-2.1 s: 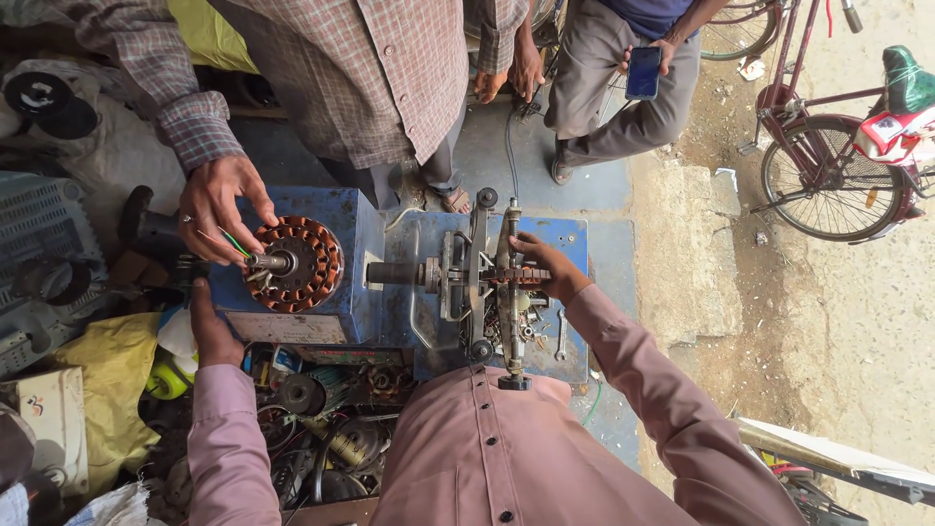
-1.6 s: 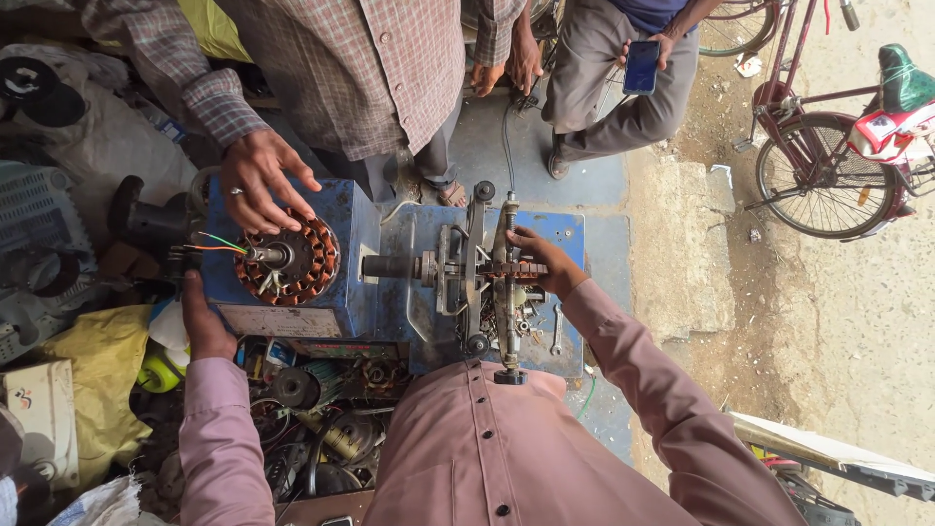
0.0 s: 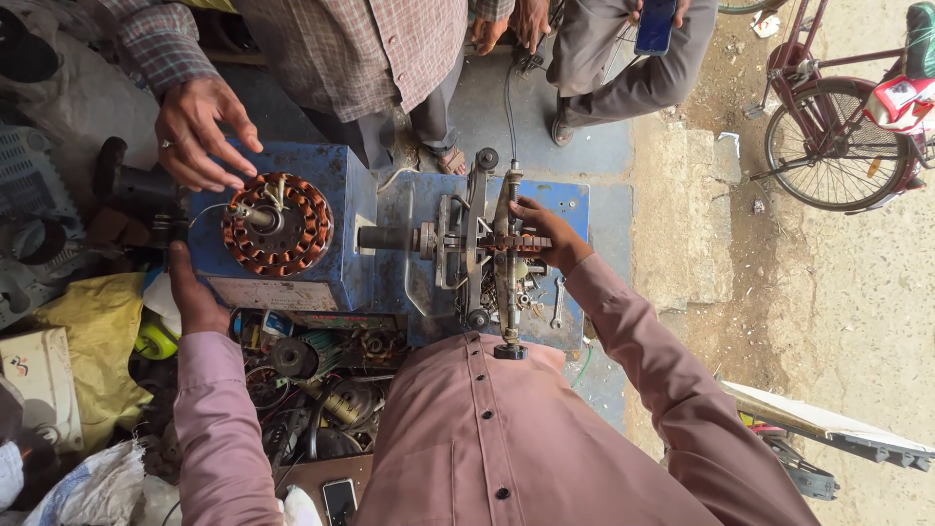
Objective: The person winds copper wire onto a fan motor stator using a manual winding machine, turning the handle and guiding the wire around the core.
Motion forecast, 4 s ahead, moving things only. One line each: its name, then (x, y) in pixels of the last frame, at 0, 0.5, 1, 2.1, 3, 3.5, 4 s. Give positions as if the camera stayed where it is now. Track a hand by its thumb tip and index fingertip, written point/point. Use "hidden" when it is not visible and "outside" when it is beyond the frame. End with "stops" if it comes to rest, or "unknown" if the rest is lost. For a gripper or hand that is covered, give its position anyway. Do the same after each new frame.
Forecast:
partly wound copper stator core: (517, 243) (518, 241) (516, 241) hidden (550, 221) stops
left hand: (174, 247)/(194, 232) (172, 249)/(192, 233) (173, 247)/(188, 232) (586, 232)/(585, 214) (528, 278)/(528, 281) (541, 189)/(538, 197) (527, 190)/(523, 187)
right hand: (516, 203)/(511, 199) (514, 202)/(511, 198) (513, 203)/(508, 199) (515, 251)/(533, 230) (553, 249)/(556, 236) (552, 240)/(546, 240) (552, 254)/(561, 238)

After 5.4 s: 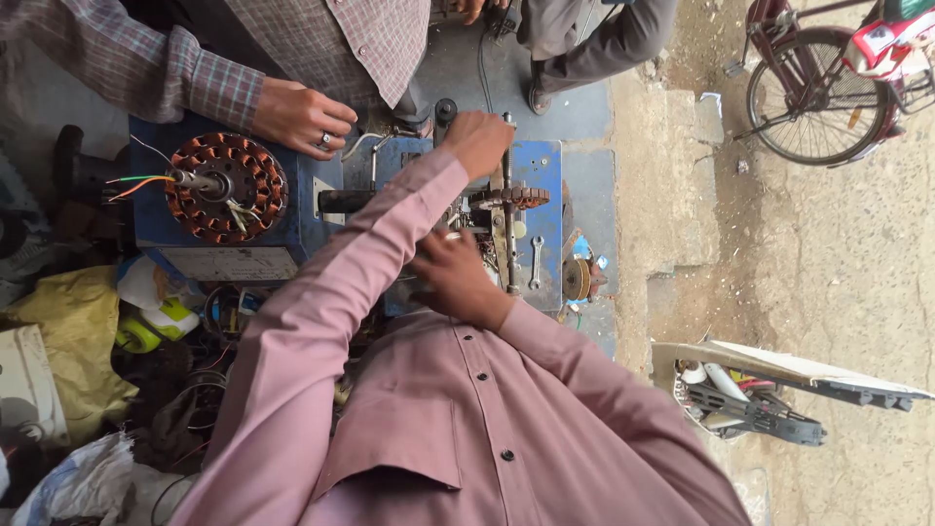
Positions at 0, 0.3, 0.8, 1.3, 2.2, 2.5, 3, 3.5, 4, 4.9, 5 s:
partly wound copper stator core: (513, 197) (513, 197) (508, 201) (517, 202) (488, 203) (486, 203) (514, 193) (491, 209) (502, 211) (496, 206) (495, 207)
left hand: (492, 146)/(494, 146) (504, 139)/(504, 140) (491, 146)/(483, 159) (490, 130)/(484, 146) (490, 129)/(493, 135) (492, 129)/(493, 136) (458, 180)/(438, 131) (92, 248)/(110, 222) (155, 285)/(152, 295) (366, 317)/(368, 315) (369, 314)/(371, 313)
right hand: (425, 286)/(418, 252) (524, 216)/(539, 203) (533, 194)/(530, 196) (530, 205)/(534, 200) (495, 204)/(488, 201) (491, 204)/(483, 200) (530, 141)/(515, 157) (503, 150)/(486, 170) (512, 153)/(503, 166) (489, 162)/(494, 161) (488, 163)/(493, 162)

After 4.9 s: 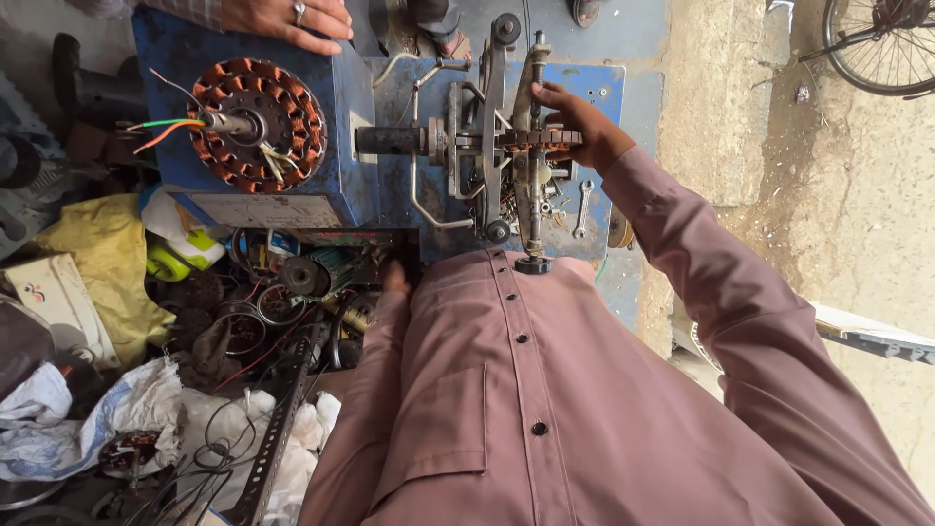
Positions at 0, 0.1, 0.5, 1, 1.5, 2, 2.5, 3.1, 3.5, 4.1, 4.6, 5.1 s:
left hand: (395, 257)/(397, 256) (398, 255)/(400, 254) (412, 253)/(415, 254) (391, 249)/(395, 252) (144, 194)/(153, 178) (150, 167)/(165, 145) (150, 166)/(164, 143) (153, 170)/(161, 150) (153, 170)/(158, 152) stops

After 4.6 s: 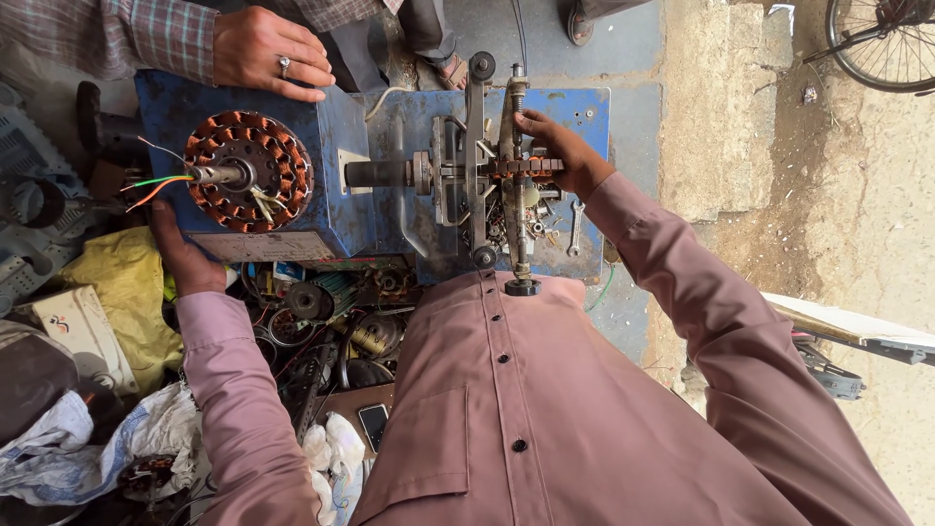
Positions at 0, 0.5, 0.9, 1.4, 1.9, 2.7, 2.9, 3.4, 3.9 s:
partly wound copper stator core: (526, 168) (525, 169) (524, 167) (524, 167) (525, 168) (542, 124) (546, 99) (501, 194) (502, 170)
right hand: (519, 115)/(513, 114) (518, 116)/(512, 114) (518, 115)/(512, 114) (518, 114)/(512, 116) (519, 115)/(514, 114) (528, 96)/(508, 99) (524, 98)/(506, 91) (502, 154)/(494, 150) (495, 123)/(495, 119)

